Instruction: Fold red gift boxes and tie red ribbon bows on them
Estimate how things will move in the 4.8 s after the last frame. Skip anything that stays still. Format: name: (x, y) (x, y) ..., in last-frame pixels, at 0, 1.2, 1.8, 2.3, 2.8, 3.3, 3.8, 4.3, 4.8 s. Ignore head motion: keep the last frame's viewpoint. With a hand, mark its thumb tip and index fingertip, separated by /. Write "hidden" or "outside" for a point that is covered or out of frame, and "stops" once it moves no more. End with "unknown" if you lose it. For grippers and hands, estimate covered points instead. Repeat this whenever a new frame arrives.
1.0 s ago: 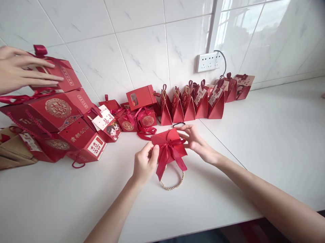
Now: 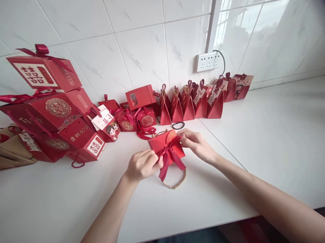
left hand: (160, 155)/(156, 168) (155, 147)/(147, 159) (153, 142)/(153, 149) (152, 142)/(152, 152) (152, 143)/(151, 156) (151, 143)/(152, 154) (151, 142)/(152, 154) (156, 144)/(150, 145) (163, 145)/(156, 132)
right hand: (177, 137)/(184, 146) (174, 141)/(178, 146) (176, 145)/(182, 150) (176, 143)/(183, 151) (177, 138)/(182, 147) (176, 138)/(180, 147) (177, 138)/(179, 145) (171, 160)/(172, 125) (169, 164)/(171, 123)

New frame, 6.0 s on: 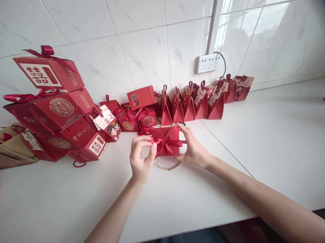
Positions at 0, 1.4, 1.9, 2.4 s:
left hand: (153, 143)/(151, 146) (169, 163)/(176, 163) (168, 166)/(176, 166) (171, 155)/(175, 156)
right hand: (172, 155)/(176, 122) (165, 167)/(187, 125) (167, 169)/(187, 127) (166, 165)/(187, 125)

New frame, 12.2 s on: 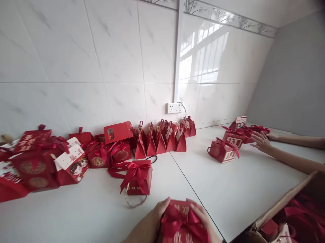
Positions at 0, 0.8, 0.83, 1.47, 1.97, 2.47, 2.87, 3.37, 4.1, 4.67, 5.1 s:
red gift box with ribbon bow and gold rope handle: (138, 178) (138, 178) (138, 178) (138, 178) (144, 176) (143, 174) (146, 178) (145, 180) (144, 180) (143, 179) (146, 185)
red hexagonal gift box with ribbon bow: (184, 223) (255, 158) stops
left hand: (172, 240)/(170, 199) (165, 214)/(173, 200) (165, 214)/(174, 200) (124, 174)/(123, 170) (141, 180)/(134, 168) (139, 178)/(131, 167) (143, 183)/(134, 170) (134, 176)/(133, 183) (133, 176)/(132, 182) (145, 192)/(145, 194) (146, 200)/(144, 213)
right hand: (190, 234)/(189, 204) (191, 201)/(188, 188) (190, 202)/(187, 190) (141, 187)/(148, 158) (154, 176)/(152, 160) (148, 172)/(153, 175) (152, 171)/(153, 177) (152, 173)/(156, 180) (150, 199)/(152, 160) (145, 199)/(152, 162) (147, 208)/(157, 164)

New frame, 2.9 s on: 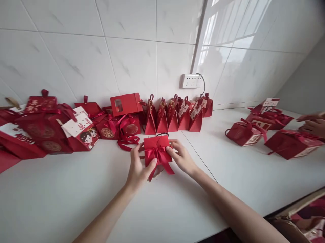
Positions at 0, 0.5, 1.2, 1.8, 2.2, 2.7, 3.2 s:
red gift box with ribbon bow and gold rope handle: (157, 153) (157, 154) (156, 155) (156, 153) (161, 159) (160, 147) (213, 148)
left hand: (155, 157)/(144, 143) (146, 150)/(144, 156) (144, 150)/(143, 155) (160, 167)/(161, 169) (163, 175)/(161, 189) (133, 160)/(138, 159) (155, 162)/(157, 164)
right hand: (165, 145)/(165, 153) (167, 147)/(170, 156) (163, 173)/(166, 134) (159, 173)/(167, 136) (162, 183)/(177, 137) (164, 160)/(171, 132) (219, 148)/(193, 155)

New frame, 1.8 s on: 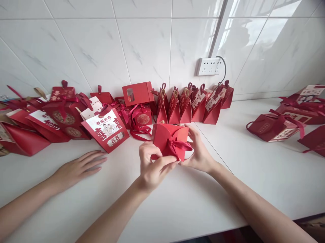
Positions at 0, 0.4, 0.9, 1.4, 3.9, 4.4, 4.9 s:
red gift box with ribbon bow and gold rope handle: (170, 142) (175, 149) (174, 136) (236, 140) hidden hidden hidden
red window gift box with white cartoon couple card: (106, 130) (106, 130) (106, 130) (106, 130) (106, 130) (104, 131) (173, 150)
left hand: (175, 156)/(176, 159) (180, 165)/(177, 178) (147, 147)/(152, 147) (168, 152)/(170, 153) (159, 150)/(160, 142) (107, 130)/(100, 130) (167, 153)/(163, 143)
right hand: (173, 162)/(183, 125) (177, 172)/(195, 126) (179, 150)/(186, 122) (247, 140)/(211, 146) unknown

